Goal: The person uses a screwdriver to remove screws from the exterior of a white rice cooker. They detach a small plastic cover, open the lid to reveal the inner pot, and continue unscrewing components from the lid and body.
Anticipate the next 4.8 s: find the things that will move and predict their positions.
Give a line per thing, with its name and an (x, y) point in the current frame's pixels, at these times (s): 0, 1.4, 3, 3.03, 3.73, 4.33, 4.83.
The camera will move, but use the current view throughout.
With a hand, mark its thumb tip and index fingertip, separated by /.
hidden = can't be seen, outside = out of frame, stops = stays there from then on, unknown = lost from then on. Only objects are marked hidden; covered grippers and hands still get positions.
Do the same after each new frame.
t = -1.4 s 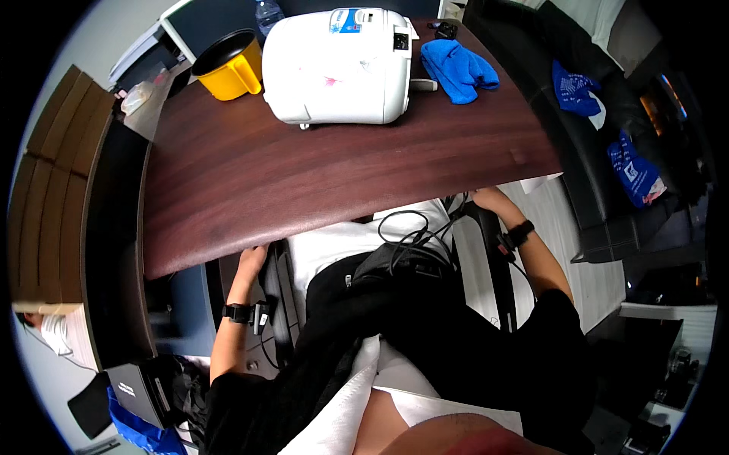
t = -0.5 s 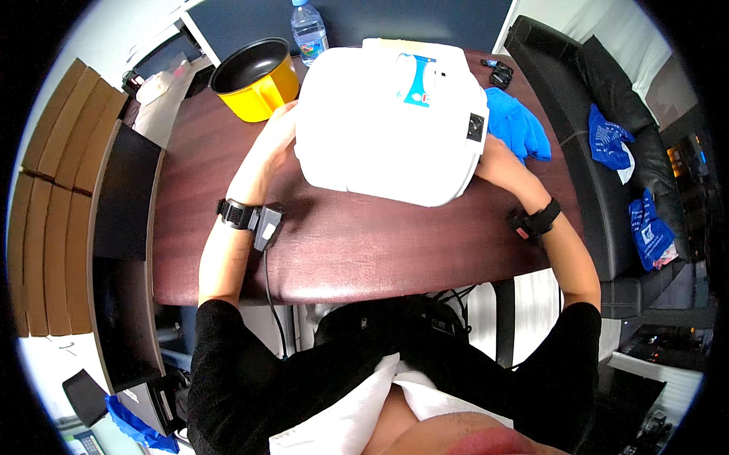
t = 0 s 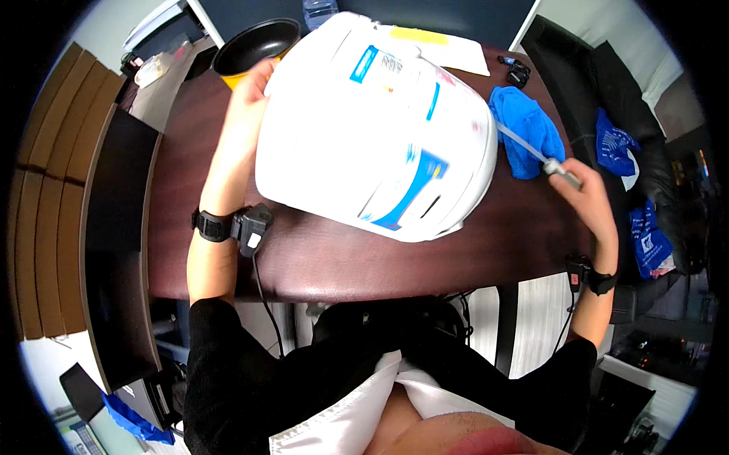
white rice cooker: (374, 131) (315, 161) (309, 156) (308, 157) (301, 154) (310, 163) (307, 161)
gray-handled screwdriver: (544, 162) (486, 181) (462, 192) (463, 191) (448, 220) (472, 185) (446, 213)
left hand: (301, 82)/(301, 75) (309, 232)/(278, 140) (315, 202)/(275, 129) (316, 202)/(276, 130) (313, 194)/(277, 130) stops
right hand: (555, 176)/(555, 178) (496, 206)/(506, 178) (472, 214)/(484, 185) (473, 213)/(485, 184) (463, 232)/(454, 251) (482, 205)/(494, 176) (459, 230)/(454, 233)

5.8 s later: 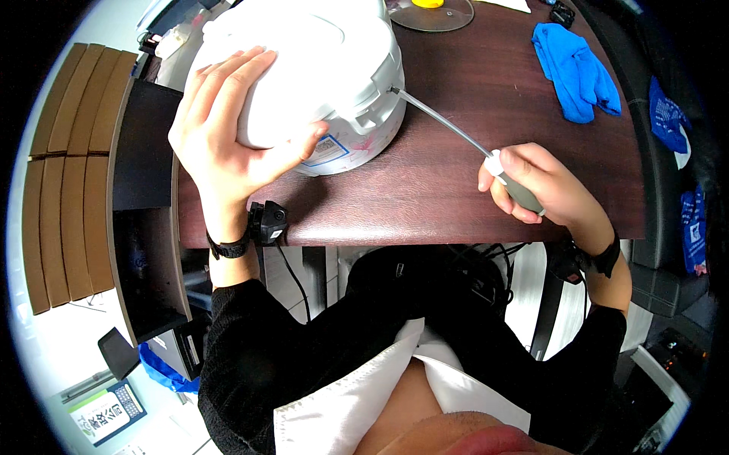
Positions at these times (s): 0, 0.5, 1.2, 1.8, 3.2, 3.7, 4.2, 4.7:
gray-handled screwdriver: (481, 149) (507, 111) (482, 161) (474, 170) (477, 162) (479, 143) (485, 155) (472, 161)
right hand: (494, 157)/(487, 187) (513, 137)/(530, 121) (503, 151)/(502, 217) (497, 160)/(497, 222) (498, 154)/(496, 214) (490, 162)/(501, 185) (504, 152)/(501, 202) (494, 151)/(494, 215)

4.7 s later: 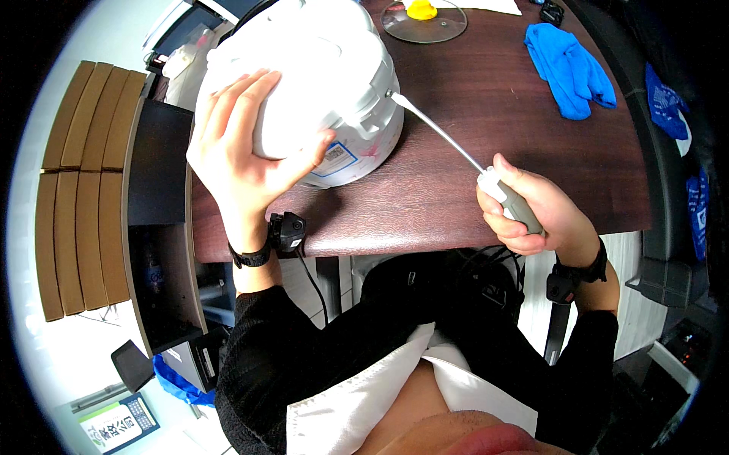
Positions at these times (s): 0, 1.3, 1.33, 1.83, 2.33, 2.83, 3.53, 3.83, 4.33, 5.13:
gray-handled screwdriver: (475, 164) (495, 112) (498, 110) (475, 162) (483, 126) (484, 94) (398, 82) stops
right hand: (495, 153)/(499, 214) (501, 131)/(528, 121) (503, 129)/(528, 118) (493, 156)/(494, 213) (487, 152)/(514, 144) (442, 121)/(448, 140) (392, 104)/(402, 95) (391, 107)/(402, 93) (388, 105)/(399, 90) (385, 107)/(393, 89)

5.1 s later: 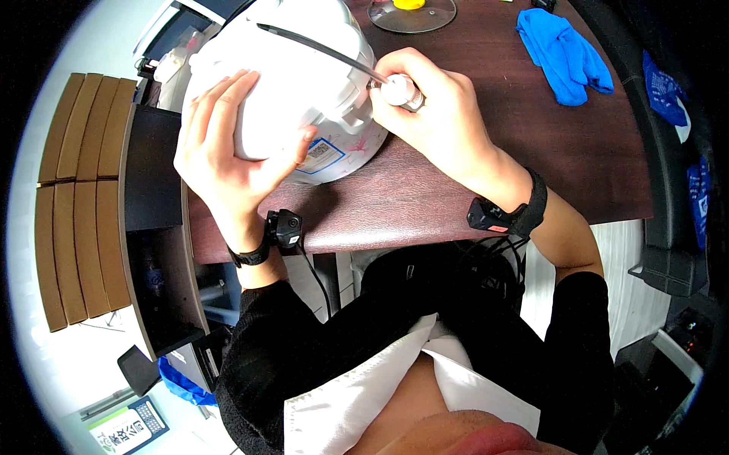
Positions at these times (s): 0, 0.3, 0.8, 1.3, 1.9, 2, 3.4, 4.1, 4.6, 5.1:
white rice cooker: (292, 91) (291, 89) (289, 88) (298, 85) (279, 79) (289, 80) (289, 63) (299, 64) (297, 65) (287, 64)
gray-handled screwdriver: (372, 74) (372, 76) (376, 62) (472, 34) (510, 24) (508, 28) (468, 45) stops
small metal screw: (371, 85) (371, 84) (373, 79) (443, 37) (488, 23) (480, 19) stops
left hand: (311, 123)/(255, 74) (311, 121)/(255, 74) (309, 119)/(252, 73) (306, 120)/(251, 71) (267, 134)/(227, 78) (278, 132)/(238, 74) (310, 107)/(261, 50) (313, 106)/(260, 50) (312, 104)/(257, 51) (293, 114)/(254, 58)
right hand: (368, 99)/(376, 80) (369, 97)/(380, 80) (373, 94)/(382, 73) (448, 37)/(449, 49) (491, 22)/(497, 30) (492, 30)/(497, 36) (344, 92)/(368, 14) (353, 95)/(372, 15) (353, 94)/(370, 20) (358, 98)/(373, 14)

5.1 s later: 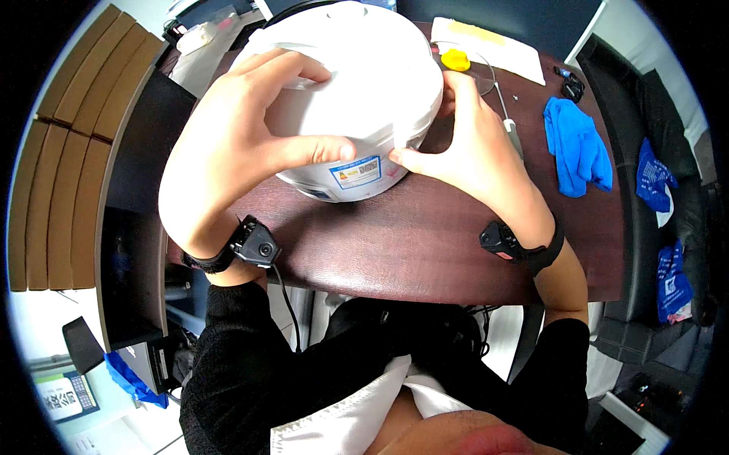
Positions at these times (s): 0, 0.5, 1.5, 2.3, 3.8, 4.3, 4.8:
white rice cooker: (347, 100) (338, 106) (311, 117) (269, 147) (329, 117) (350, 135) (356, 136)
left hand: (351, 165)/(319, 80) (307, 116)/(282, 83) (235, 107)/(229, 93) (179, 136)/(198, 132) (267, 159)/(269, 94) (261, 143)/(266, 106) (256, 129)/(253, 108)
right hand: (397, 156)/(438, 75) (394, 154)/(429, 89) (344, 5)/(363, 12) outside/(294, 7) (655, 90)/(625, 68) (639, 63)/(611, 47) (623, 50)/(599, 39)

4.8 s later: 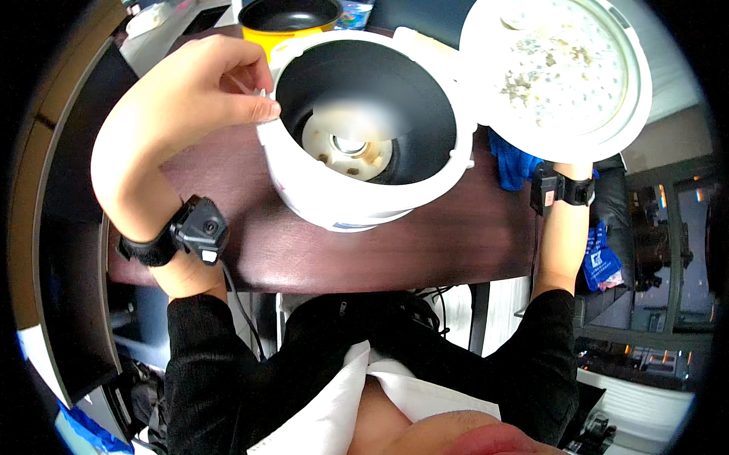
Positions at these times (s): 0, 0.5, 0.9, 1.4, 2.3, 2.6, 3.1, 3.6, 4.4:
white rice cooker: (364, 131) (360, 128) (349, 129) (360, 122) (342, 107) (367, 107) (384, 115) (382, 112) (395, 114)
left hand: (264, 108)/(260, 85) (260, 112)/(252, 98) (246, 116)/(237, 96) (213, 86)/(219, 65) (267, 46)/(272, 21) (369, 107)/(361, 19) (388, 160)/(414, 52) (386, 162)/(425, 54) (365, 158)/(413, 48)
right hand: (585, 88)/(566, 76) (580, 87)/(562, 75) (518, 44)/(503, 32) (430, 90)/(419, 48) (430, 161)/(451, 111) (377, 167)/(421, 91) (386, 154)/(419, 96) (381, 161)/(420, 103) (399, 147)/(432, 105)

